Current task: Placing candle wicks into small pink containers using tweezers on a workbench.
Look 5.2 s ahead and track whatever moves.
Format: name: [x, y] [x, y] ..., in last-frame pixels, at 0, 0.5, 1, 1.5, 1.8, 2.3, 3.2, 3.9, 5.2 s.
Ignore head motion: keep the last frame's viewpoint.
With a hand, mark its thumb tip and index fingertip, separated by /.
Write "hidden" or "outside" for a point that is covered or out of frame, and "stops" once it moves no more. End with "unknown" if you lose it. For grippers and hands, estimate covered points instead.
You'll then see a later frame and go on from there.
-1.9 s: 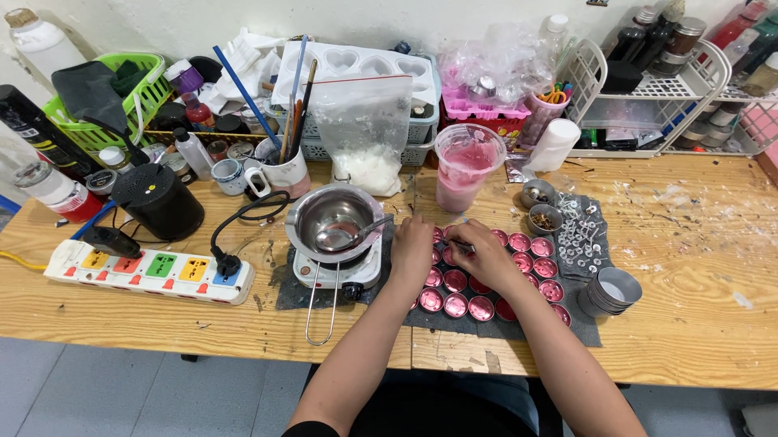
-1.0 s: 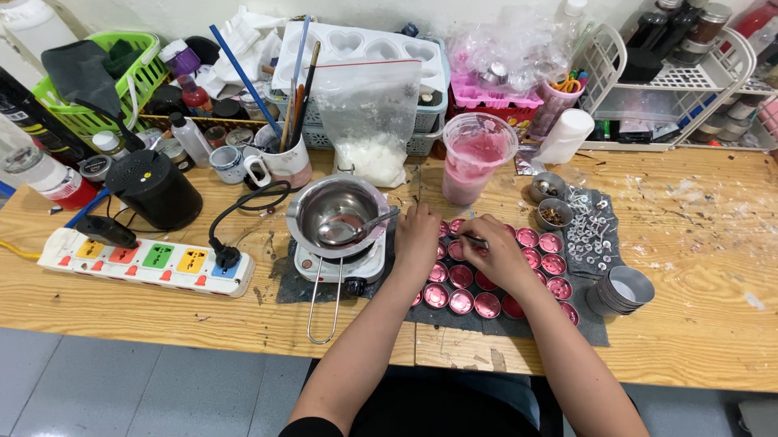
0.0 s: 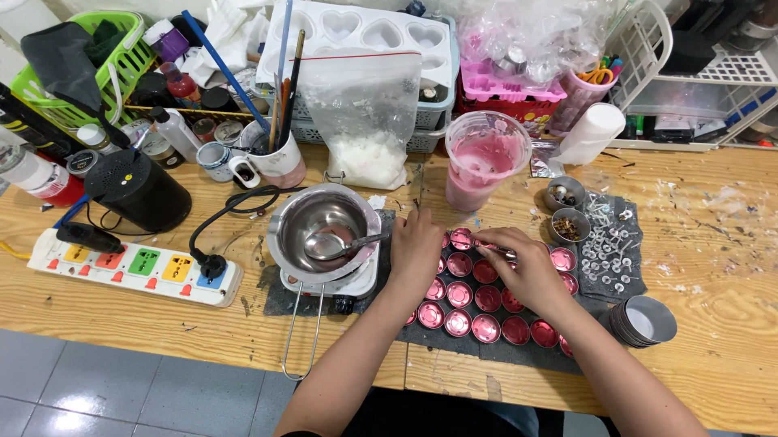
metal tweezers: [491, 248] [483, 243] [472, 241] stops
right hand: [483, 253]/[475, 235] [478, 251]/[471, 236] [467, 248]/[460, 234] stops

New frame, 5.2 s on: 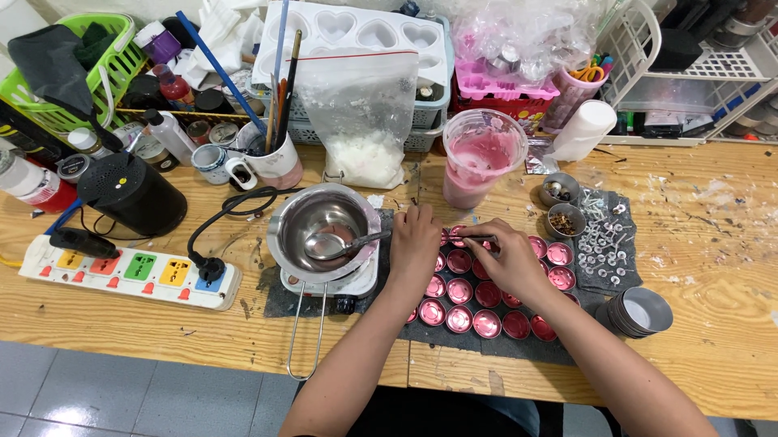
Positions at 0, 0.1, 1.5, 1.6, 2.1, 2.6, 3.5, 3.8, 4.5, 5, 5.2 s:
metal tweezers: [469, 237] [469, 237] [471, 236] [471, 235] [469, 237] [468, 237] [481, 236] [487, 240] [695, 265] [684, 268] [674, 263]
left hand: [430, 234]/[431, 230] [431, 235]/[431, 231] [429, 239]/[432, 232] [429, 239]/[433, 232] [429, 237]/[431, 231] [429, 237]/[431, 232] [424, 235]/[431, 226] [423, 240]/[433, 225] [507, 284]/[506, 270] [587, 320]/[588, 298] [600, 325]/[594, 294]
right hand: [467, 244]/[461, 232] [467, 244]/[461, 232] [467, 243]/[462, 231] [466, 243]/[461, 232] [466, 244]/[461, 233] [466, 244]/[460, 233] [478, 244]/[471, 230] [482, 248]/[476, 235] [682, 268]/[683, 254] [674, 273]/[669, 260] [665, 270]/[657, 258]

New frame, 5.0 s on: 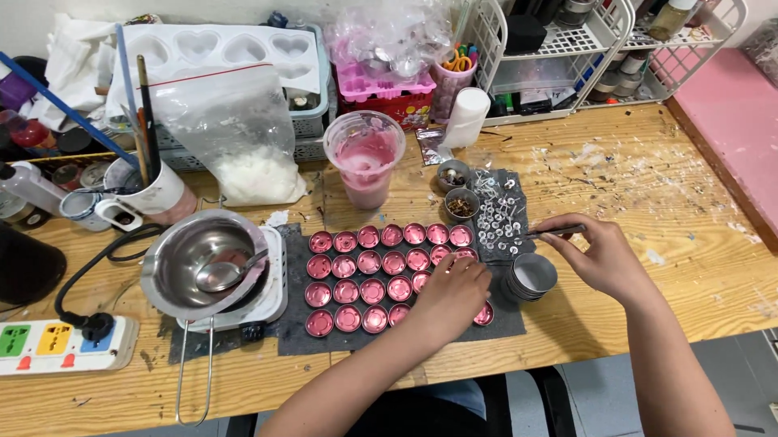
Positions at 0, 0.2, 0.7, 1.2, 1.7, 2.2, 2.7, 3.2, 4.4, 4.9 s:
metal tweezers: [551, 232] [545, 229] [543, 227] [542, 228] [550, 224] [551, 231] [546, 235] [549, 231] [534, 268] [485, 266]
white candle wick with metal base: hidden hidden hidden hidden hidden hidden hidden hidden [456, 263] [411, 264]
left hand: [486, 296]/[484, 275] [498, 298]/[491, 270] [504, 297]/[489, 265] [504, 297]/[486, 267] [495, 290]/[480, 277] [483, 276]/[489, 257] [483, 278]/[489, 262] [484, 279]/[486, 266] [455, 279]/[454, 256] [402, 274]/[402, 262]
right hand: [544, 238]/[539, 227] [539, 237]/[532, 227] [537, 236]/[533, 226] [537, 236]/[531, 229] [548, 232]/[546, 223] [548, 237]/[545, 228] [543, 241]/[540, 233] [547, 235]/[546, 228] [531, 270]/[531, 262] [483, 270]/[482, 262]

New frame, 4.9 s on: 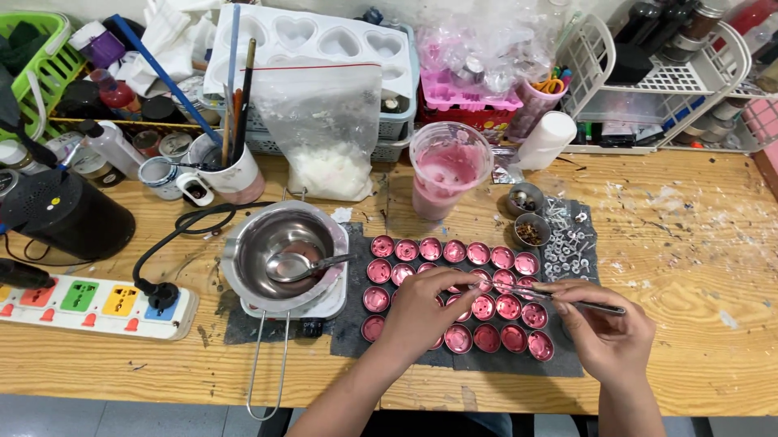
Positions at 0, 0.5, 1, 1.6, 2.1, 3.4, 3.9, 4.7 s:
metal tweezers: [564, 300] [555, 295] [552, 297] [549, 297] [548, 297] [515, 253] [475, 252] [470, 251]
white candle wick with metal base: [484, 284] [477, 281] [477, 284] [477, 285] [478, 285] [467, 243] [436, 247] [437, 246]
left hand: [477, 294]/[476, 281] [470, 294]/[470, 279] [466, 291]/[468, 278] [468, 292]/[468, 280] [467, 292]/[469, 278] [421, 267]/[424, 241] [426, 273]/[426, 224] [425, 275]/[427, 226]
right hand: [560, 304]/[561, 295] [553, 300]/[554, 289] [549, 302]/[550, 292] [546, 301]/[547, 292] [544, 303]/[545, 292] [516, 259]/[517, 249] [473, 259]/[469, 248] [466, 257]/[463, 247]

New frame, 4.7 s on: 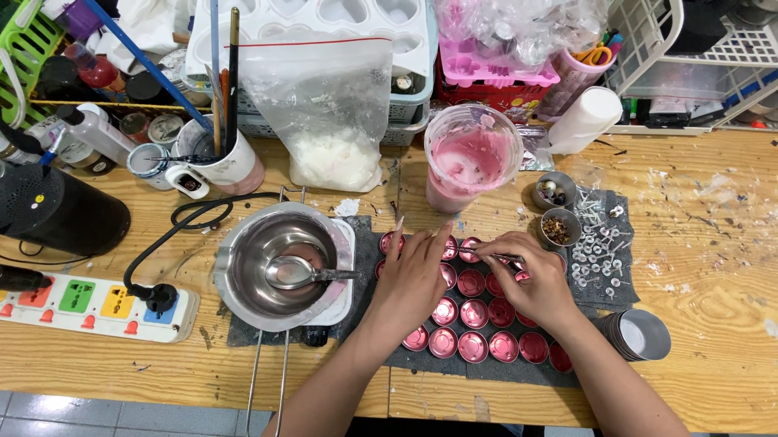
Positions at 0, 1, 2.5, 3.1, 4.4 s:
metal tweezers: [491, 254] [488, 255] [520, 249] [724, 289] [673, 274]
left hand: [439, 276]/[442, 223] [441, 278]/[450, 227] [441, 275]/[449, 223] [472, 283]/[480, 259] [579, 328]/[584, 307]
right hand: [486, 261]/[484, 250] [483, 262]/[480, 251] [516, 256]/[523, 243] [712, 289]/[738, 289] [663, 277]/[669, 269]

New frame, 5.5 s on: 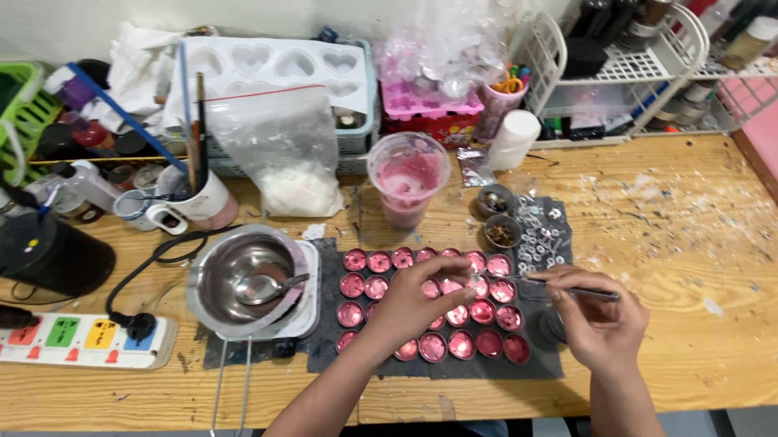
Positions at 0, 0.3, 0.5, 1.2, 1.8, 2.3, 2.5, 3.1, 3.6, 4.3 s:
metal tweezers: [564, 286] [500, 269] [513, 254] [508, 242] [493, 285] [494, 278] [494, 277] [501, 271] [450, 266] [440, 265]
white candle wick with metal base: [481, 278] [438, 268] [420, 260] [412, 254] [422, 267] [425, 268] [427, 269] [441, 254] [419, 256] [418, 254]
left hand: [471, 296]/[470, 266] [427, 279]/[431, 269] [408, 266]/[414, 258] [400, 263]/[407, 257] [411, 269]/[416, 264] [413, 270]/[419, 262] [416, 273]/[421, 261] [407, 278]/[401, 252] [413, 266]/[417, 239] [405, 269]/[420, 250]
right hand: [555, 291]/[559, 282] [499, 276]/[500, 264] [519, 257]/[515, 246] [495, 248]/[493, 236] [477, 280]/[493, 269] [477, 275]/[493, 266] [475, 275]/[491, 265] [482, 268]/[496, 260] [439, 272]/[442, 260] [428, 270]/[430, 258]

